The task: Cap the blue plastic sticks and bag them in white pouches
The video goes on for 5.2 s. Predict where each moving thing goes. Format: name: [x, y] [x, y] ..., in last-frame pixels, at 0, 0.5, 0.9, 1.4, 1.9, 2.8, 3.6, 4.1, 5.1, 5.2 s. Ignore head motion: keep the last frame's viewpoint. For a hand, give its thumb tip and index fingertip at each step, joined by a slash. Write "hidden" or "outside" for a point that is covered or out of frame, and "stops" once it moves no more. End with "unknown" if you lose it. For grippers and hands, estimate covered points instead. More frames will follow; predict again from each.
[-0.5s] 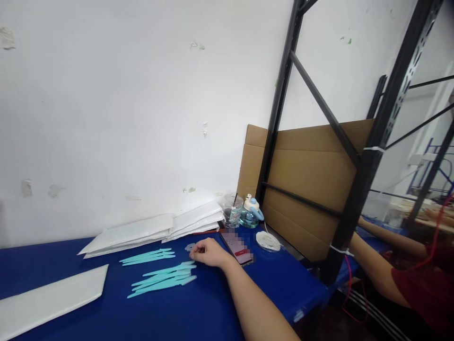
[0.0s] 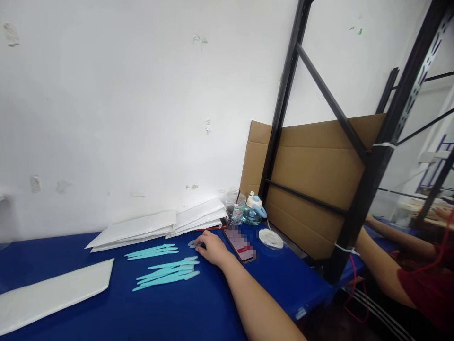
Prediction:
blue plastic stick: hidden [162, 255] [158, 258] [166, 261] [171, 263] stops
blue plastic stick: hidden hidden hidden hidden hidden [157, 260] [164, 256] [167, 256] [168, 259] [168, 259]
clear plastic cap: hidden [195, 251] [192, 253] [190, 256] [189, 259] [188, 259] [188, 259] hidden hidden hidden
clear plastic cap: hidden hidden hidden hidden hidden [194, 245] [190, 245] [184, 250] [182, 253] [182, 253]
right hand: [198, 250]/[195, 247] [199, 251]/[197, 251] [199, 254]/[196, 255] [195, 257]/[195, 258] [191, 260]/[192, 260] [203, 254]/[199, 252] [193, 240]/[195, 244] [186, 244]/[190, 248] [191, 245]/[190, 247] [190, 245]/[189, 247]

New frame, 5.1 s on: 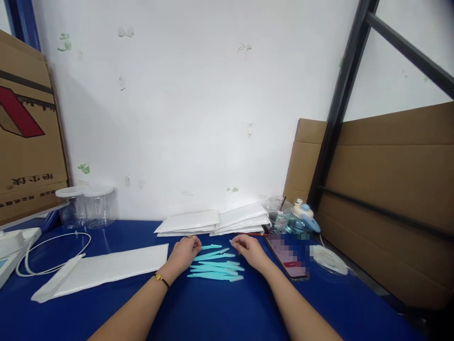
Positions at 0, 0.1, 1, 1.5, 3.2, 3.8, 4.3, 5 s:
white padded pouch: [106, 267] [106, 267] [106, 267] [106, 267] [117, 269] [175, 232] [190, 241] [219, 259]
bunch of blue plastic sticks: [216, 270] [216, 270] [221, 266] [221, 269] hidden hidden [313, 267] hidden
left hand: [199, 247]/[200, 249] [201, 246]/[201, 249] [218, 271]/[215, 247] [215, 279]/[218, 270] [122, 300]/[140, 246] [151, 214]/[161, 216] unknown
right hand: [234, 244]/[232, 246] [233, 244]/[232, 245] [225, 262]/[223, 248] [228, 279]/[221, 268] unknown

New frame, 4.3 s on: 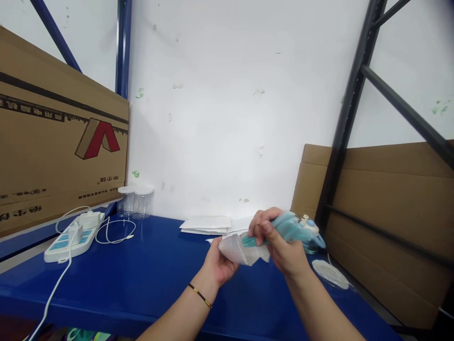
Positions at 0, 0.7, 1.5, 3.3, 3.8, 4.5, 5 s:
white padded pouch: [211, 232] [232, 244] [242, 253] [250, 217] stops
white padded pouch: [206, 223] [206, 223] [206, 223] [204, 217] [210, 248] [218, 239] [219, 229]
right hand: [261, 222]/[259, 226] [230, 231]/[229, 216] [273, 224]/[266, 223] [225, 216]/[224, 220] [238, 264]/[227, 261] [233, 286]/[236, 246] [229, 277]/[232, 245]

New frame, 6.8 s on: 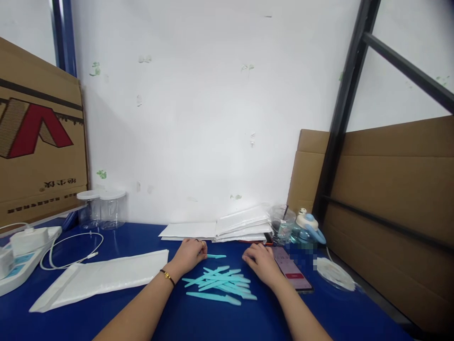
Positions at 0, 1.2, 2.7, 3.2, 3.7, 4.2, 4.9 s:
left hand: [207, 255]/[206, 256] [221, 271]/[219, 268] [210, 255]/[209, 259] [218, 266]/[217, 264] [217, 267]/[217, 270] [205, 257]/[205, 254] [219, 277]/[217, 277]
right hand: [243, 257]/[243, 262] [238, 276]/[238, 273] [239, 258]/[237, 261] [246, 278]/[247, 277] [240, 272]/[240, 271] [242, 273]/[244, 271] [236, 279]/[237, 277]

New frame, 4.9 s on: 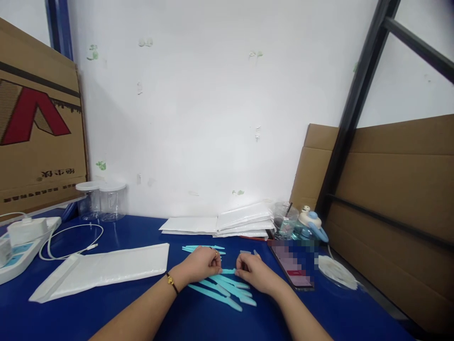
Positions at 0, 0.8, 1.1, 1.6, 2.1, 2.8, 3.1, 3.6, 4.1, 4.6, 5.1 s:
blue plastic stick: [216, 296] [216, 296] [216, 296] [216, 296] [216, 296] [216, 296] [216, 296] [216, 296] [216, 296] [225, 276] [214, 261]
blue plastic stick: hidden hidden hidden [215, 279] [222, 260] [215, 256] hidden hidden hidden hidden hidden
blue plastic stick: hidden hidden hidden hidden [226, 282] [223, 279] [221, 267] hidden hidden hidden hidden
blue plastic stick: hidden hidden hidden hidden [208, 287] [208, 287] [208, 287] [213, 278] [211, 258] hidden hidden
left hand: [220, 272]/[218, 272] [219, 272]/[218, 268] [219, 273]/[216, 273] [215, 276]/[214, 269] [217, 260]/[212, 261] [221, 282]/[219, 273] [212, 269]/[211, 265] [211, 280]/[209, 278] [210, 259]/[208, 256] [226, 284]/[223, 283] [217, 263]/[212, 265]
right hand: [237, 274]/[238, 272] [241, 286]/[242, 280] [241, 278]/[241, 276] [248, 264]/[247, 264] [243, 255]/[253, 270] [240, 293]/[244, 283] [242, 274]/[245, 273] [242, 263]/[243, 268] [241, 255]/[246, 264] [237, 271]/[242, 278] [249, 259]/[251, 261]

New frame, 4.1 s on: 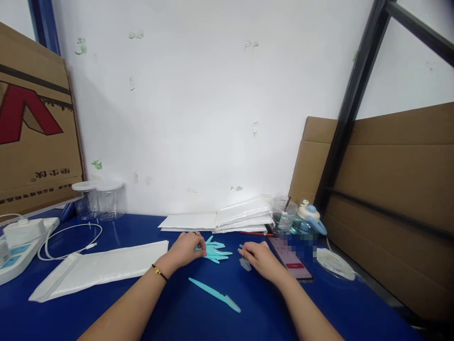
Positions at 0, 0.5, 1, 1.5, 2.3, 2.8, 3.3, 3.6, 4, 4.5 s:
blue plastic stick: [215, 294] [223, 273] [212, 257] [212, 259] [219, 267] [216, 277] stops
blue plastic stick: hidden hidden hidden hidden hidden [207, 253] [207, 250] [212, 247] [213, 246] [220, 252]
clear plastic cap: hidden hidden [244, 265] [240, 265] [232, 267] [236, 279] stops
left hand: [209, 255]/[207, 252] [225, 279]/[222, 278] [215, 258]/[211, 261] [214, 257]/[211, 259] [221, 267]/[217, 268] [200, 258]/[199, 250] [202, 247]/[200, 254] [210, 244]/[207, 253] [216, 247]/[210, 257] [218, 255]/[220, 255]
right hand: [239, 251]/[245, 259] [235, 266]/[240, 273] [248, 254]/[249, 256] [243, 264]/[243, 264] [234, 268]/[235, 269] [250, 260]/[250, 262] [246, 262]/[245, 266] [244, 247]/[245, 252] [243, 247]/[244, 246] [238, 252]/[239, 252]

